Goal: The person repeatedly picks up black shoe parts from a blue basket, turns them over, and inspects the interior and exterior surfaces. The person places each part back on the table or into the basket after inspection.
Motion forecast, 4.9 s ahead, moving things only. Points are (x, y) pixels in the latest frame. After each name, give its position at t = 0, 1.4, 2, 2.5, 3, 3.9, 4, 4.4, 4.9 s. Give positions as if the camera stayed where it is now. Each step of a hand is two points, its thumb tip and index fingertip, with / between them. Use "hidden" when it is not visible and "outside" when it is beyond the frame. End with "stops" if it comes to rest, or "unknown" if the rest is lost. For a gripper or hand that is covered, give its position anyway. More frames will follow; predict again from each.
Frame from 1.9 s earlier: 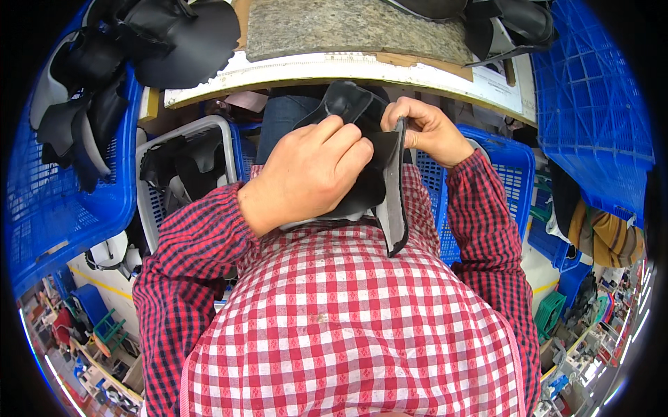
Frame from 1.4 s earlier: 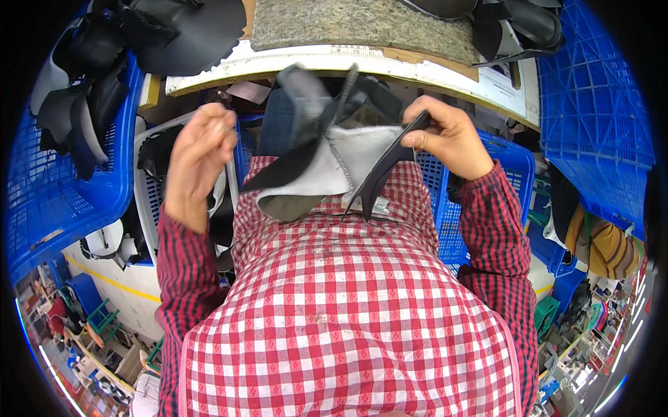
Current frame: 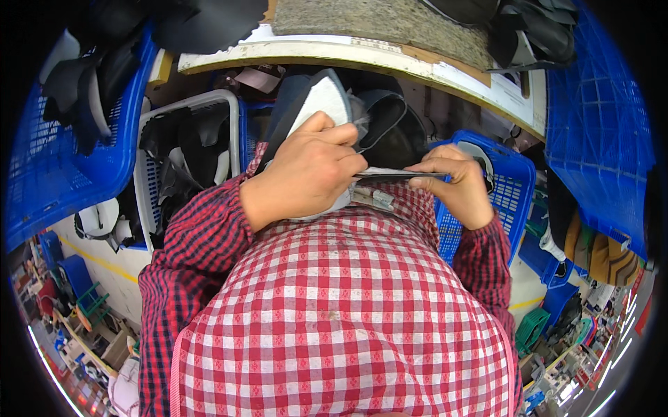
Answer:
black leather shoe upper with grey lining: (350, 136) (355, 146) (346, 159) (349, 160) (350, 161) (347, 148) (354, 148) stops
left hand: (343, 181)/(356, 167) (348, 114)/(358, 101) (347, 133)/(352, 132) (346, 135)/(355, 132) (346, 139)/(355, 134) (354, 118)/(362, 113) (357, 119)/(365, 114) (350, 123)/(363, 116) (350, 126)/(365, 119)
right hand: (408, 186)/(408, 167) (373, 143)/(367, 128) (376, 150)/(377, 140) (373, 146)/(385, 131) (373, 146)/(385, 134) (382, 142)/(398, 128) (384, 140)/(404, 125) (381, 140)/(401, 119) (381, 143)/(386, 129)

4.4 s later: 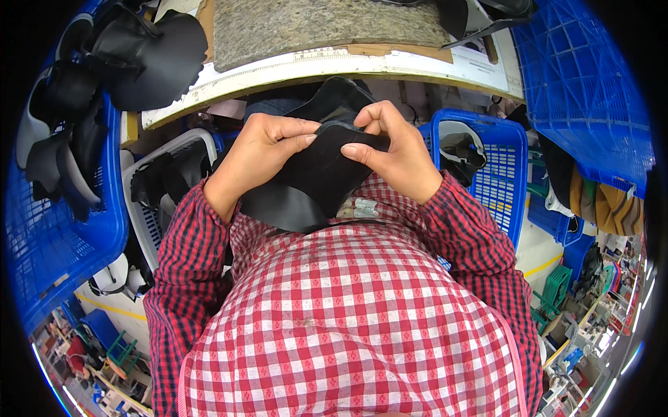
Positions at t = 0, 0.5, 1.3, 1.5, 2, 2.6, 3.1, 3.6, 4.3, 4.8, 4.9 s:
black leather shoe upper with grey lining: (313, 167) (315, 168) (316, 174) (314, 173) (176, 44) (146, 4) stops
black leather shoe upper with grey lining: hidden hidden outside outside outside outside (296, 53) outside (295, 31) (285, 24) (266, 36)
left hand: (311, 140)/(323, 129) (312, 143)/(326, 132) (329, 159)/(326, 155) (313, 165)/(313, 157) (104, 79)/(95, 61) outside (202, 128)/(212, 100) (167, 121)/(195, 75) (188, 137)/(179, 112) (201, 133)/(200, 92) (197, 132)/(203, 95)
right hand: (345, 149)/(360, 123) (345, 153)/(348, 136) (349, 144)/(356, 138) (355, 147)/(357, 139) (418, 70)/(416, 41) (316, 36)/(321, 14) (337, 75)/(330, 53) (364, 34)/(361, 25) (461, 16)/(448, 13) (408, 70)/(341, 121) (366, 80)/(313, 128)

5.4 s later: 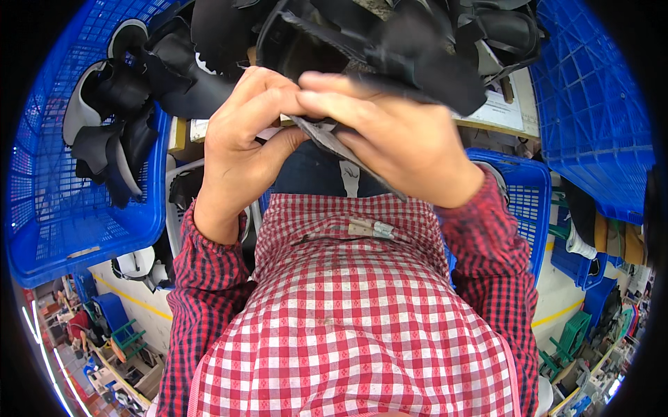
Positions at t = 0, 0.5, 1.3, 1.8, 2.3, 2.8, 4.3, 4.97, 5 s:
black leather shoe upper with grey lining: (360, 63) (348, 86) (330, 130) (328, 95) (359, 44) (338, 53) (369, 156) (357, 173) (357, 173)
left hand: (299, 134)/(312, 112) (290, 147)/(303, 135) (309, 193)/(306, 170) (286, 131)/(294, 109) (334, 110)/(361, 78) (320, 103)/(329, 99) (338, 190)/(347, 177) (349, 196)/(360, 185) (349, 197)/(360, 186)
right hand: (357, 134)/(335, 91) (335, 140)/(333, 130) (379, 170)/(364, 157) (372, 142)/(356, 126) (380, 58)/(376, 53) (371, 83)/(366, 80) (380, 201)/(376, 198) (369, 197)/(381, 194) (369, 196)/(381, 194)

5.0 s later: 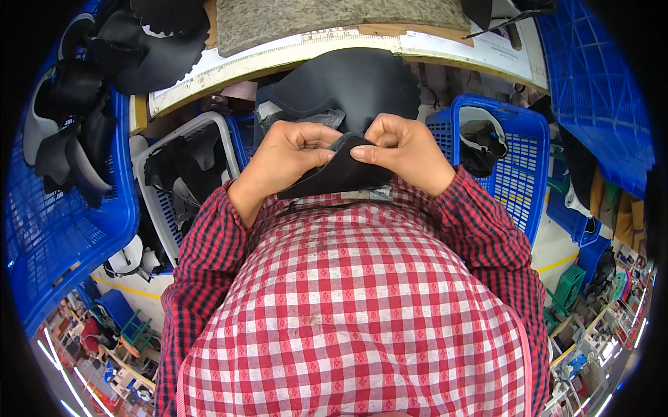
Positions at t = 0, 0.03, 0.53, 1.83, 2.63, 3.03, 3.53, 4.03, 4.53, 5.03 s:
black leather shoe upper with grey lining: (339, 125) (339, 125) (341, 126) (350, 146) (353, 145) (346, 146) (350, 144) (354, 145) (245, 172) (302, 116)
left hand: (331, 156)/(344, 141) (331, 157)/(344, 142) (335, 150)/(342, 141) (326, 131)/(339, 133) (327, 136)/(322, 131) (333, 140)/(324, 127) (338, 130)/(326, 120) (329, 114)/(322, 118) (198, 38)/(206, 69) (321, 149)/(329, 128)
right hand: (356, 155)/(371, 150) (356, 154)/(370, 150) (354, 155)/(369, 151) (363, 159)/(369, 157) (368, 156)/(373, 147) (343, 146)/(359, 130) (356, 140)/(375, 133) (363, 148)/(371, 140) (360, 116)/(347, 44) (361, 161)/(351, 151)

